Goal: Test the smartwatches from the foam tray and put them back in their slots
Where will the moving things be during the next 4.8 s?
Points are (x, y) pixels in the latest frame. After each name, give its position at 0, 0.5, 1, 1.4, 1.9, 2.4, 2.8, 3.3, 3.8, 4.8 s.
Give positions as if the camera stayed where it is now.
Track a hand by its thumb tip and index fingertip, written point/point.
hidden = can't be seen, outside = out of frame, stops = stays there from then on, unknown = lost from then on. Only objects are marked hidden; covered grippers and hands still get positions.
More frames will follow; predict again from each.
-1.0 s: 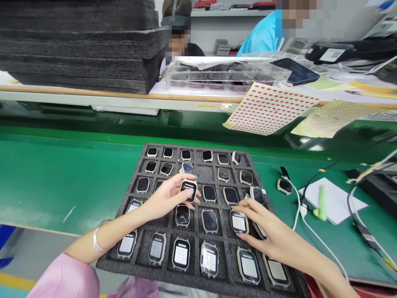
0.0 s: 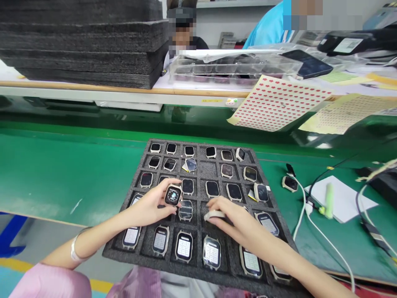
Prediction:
silver smartwatch: (173, 195) (188, 172) (186, 182) (185, 190) (180, 184) (181, 186) (179, 184) (183, 183) (191, 188) (189, 185)
silver smartwatch: (214, 215) (215, 183) (219, 190) (216, 195) (216, 196) (214, 196) (214, 195) (214, 194) (215, 193) (211, 217)
left hand: (177, 208)/(182, 183) (198, 180)/(196, 162) (196, 187)/(196, 171) (189, 196)/(195, 186) (186, 192)/(191, 179) (187, 193)/(191, 181) (184, 191)/(189, 179) (191, 192)/(192, 172) (192, 193)/(199, 177) (194, 186)/(196, 175)
right hand: (211, 216)/(211, 218) (219, 183)/(209, 164) (225, 189)/(208, 173) (220, 196)/(204, 180) (218, 198)/(204, 182) (216, 198)/(203, 182) (216, 197)/(204, 182) (218, 195)/(205, 177) (216, 195)/(206, 174) (215, 230)/(203, 204)

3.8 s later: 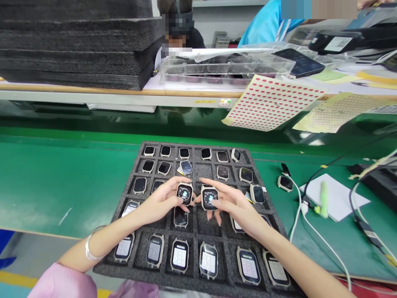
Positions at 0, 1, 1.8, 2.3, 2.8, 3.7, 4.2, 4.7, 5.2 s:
silver smartwatch: (184, 194) (183, 191) (181, 194) (174, 183) (172, 183) (174, 195) (173, 194) stops
silver smartwatch: (210, 198) (207, 222) hidden hidden (212, 220) stops
silver smartwatch: (181, 217) (181, 217) (181, 217) (181, 218) (201, 189) (198, 195) (197, 196) stops
left hand: (185, 199)/(193, 181) (187, 192)/(189, 179) (188, 195)/(189, 180) (183, 188)/(182, 169) (184, 190)/(181, 168) (183, 202)/(185, 189) (179, 200)/(185, 187) (181, 198)/(184, 182) (178, 198)/(183, 184)
right hand: (210, 200)/(200, 178) (211, 236)/(198, 208) (182, 222)/(176, 205) (179, 223)/(177, 210) (194, 185)/(192, 182) (203, 193)/(189, 178) (201, 197)/(188, 180) stops

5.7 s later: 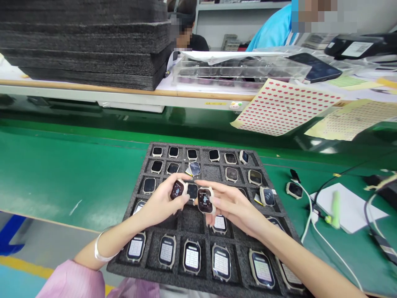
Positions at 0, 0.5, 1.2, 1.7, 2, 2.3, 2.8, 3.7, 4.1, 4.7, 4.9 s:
silver smartwatch: (179, 190) (184, 189) (186, 192) (184, 189) (183, 190) (182, 190) (166, 176) (173, 186) (175, 192) stops
silver smartwatch: (205, 200) (210, 193) (211, 198) (194, 218) stops
left hand: (188, 196)/(191, 179) (183, 189)/(190, 175) (185, 193)/(193, 176) (187, 189)/(191, 174) (188, 189)/(191, 176) (186, 187)/(191, 176) (171, 175)/(172, 160) (185, 192)/(185, 175) (183, 197)/(183, 187) stops
right hand: (210, 199)/(196, 181) (210, 193)/(202, 175) (207, 201)/(201, 179) (199, 233)/(185, 203) (196, 227)/(185, 207) (195, 216)/(186, 205) (165, 186)/(164, 188) (205, 190)/(193, 172) (204, 192)/(192, 177) (204, 194)/(190, 178) (203, 196)/(190, 179)

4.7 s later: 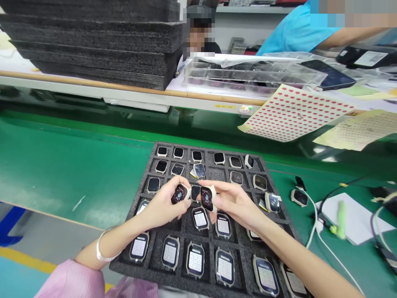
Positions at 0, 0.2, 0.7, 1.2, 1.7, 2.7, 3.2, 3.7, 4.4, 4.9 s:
silver smartwatch: (180, 194) (180, 194) (180, 194) (181, 196) (187, 192) (187, 190) (188, 193) (187, 195) (179, 187) (180, 192)
silver smartwatch: (208, 198) (207, 198) (206, 198) (208, 199) (213, 189) (210, 191) (201, 198) hidden hidden hidden
left hand: (188, 202)/(189, 191) (190, 201)/(189, 190) (188, 200)/(188, 189) (191, 202)/(190, 192) (189, 195)/(195, 179) (188, 198)/(195, 176) (194, 193)/(197, 180) (194, 192)/(197, 181) (189, 192)/(187, 178) (176, 195)/(180, 187)
right hand: (213, 198)/(198, 181) (212, 200)/(198, 182) (209, 199)/(196, 183) (212, 200)/(198, 182) (215, 190)/(205, 171) (207, 204)/(204, 171) (200, 205)/(194, 186) (194, 202)/(190, 192) (195, 196)/(195, 190) (198, 190)/(197, 184)

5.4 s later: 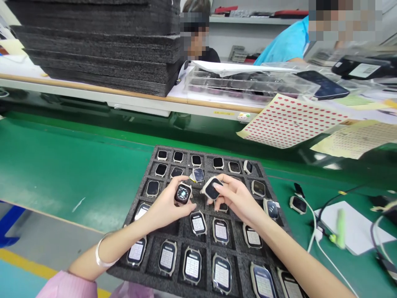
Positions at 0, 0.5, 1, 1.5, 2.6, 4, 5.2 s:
silver smartwatch: (183, 193) (184, 195) (184, 200) (185, 202) (183, 200) (188, 196) (186, 195)
silver smartwatch: (212, 188) (211, 189) (211, 201) (210, 203) (209, 202) (213, 197) (198, 199)
left hand: (193, 204)/(190, 180) (193, 202)/(193, 184) (190, 207)/(193, 194) (190, 209)/(192, 199) (189, 207)/(190, 197) (188, 197)/(195, 182) (193, 194)/(194, 182)
right hand: (213, 184)/(212, 183) (216, 186)/(205, 174) (215, 200)/(203, 187) (213, 202)/(203, 191) (211, 202)/(203, 191) (213, 197)/(205, 179) (205, 198)/(205, 191)

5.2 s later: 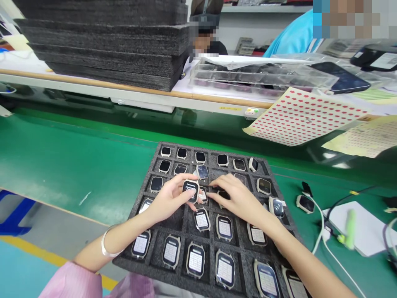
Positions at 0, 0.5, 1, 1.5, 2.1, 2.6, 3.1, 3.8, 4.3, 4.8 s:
silver smartwatch: (190, 191) (191, 191) (189, 192) (186, 192) (186, 195) (185, 196) (185, 198) (183, 195) (192, 194) (193, 194)
silver smartwatch: (223, 195) (225, 199) (219, 187) (225, 197) (221, 199) (221, 201) (220, 201) (221, 201) (219, 195) (219, 197)
left hand: (197, 190)/(199, 179) (201, 204)/(199, 179) (200, 204)/(198, 176) (196, 200)/(195, 184) (191, 202)/(193, 193) (190, 203)/(192, 194) (191, 204)/(193, 196) (192, 201)/(192, 191) (193, 198)/(200, 183) (194, 199)/(200, 184)
right hand: (209, 195)/(209, 188) (219, 201)/(220, 196) (218, 189)/(212, 175) (230, 198)/(216, 182) (225, 200)/(214, 186) (222, 203)/(211, 188) (220, 202)/(209, 188) (220, 202)/(210, 188) (219, 195)/(209, 179) (217, 196)/(209, 180)

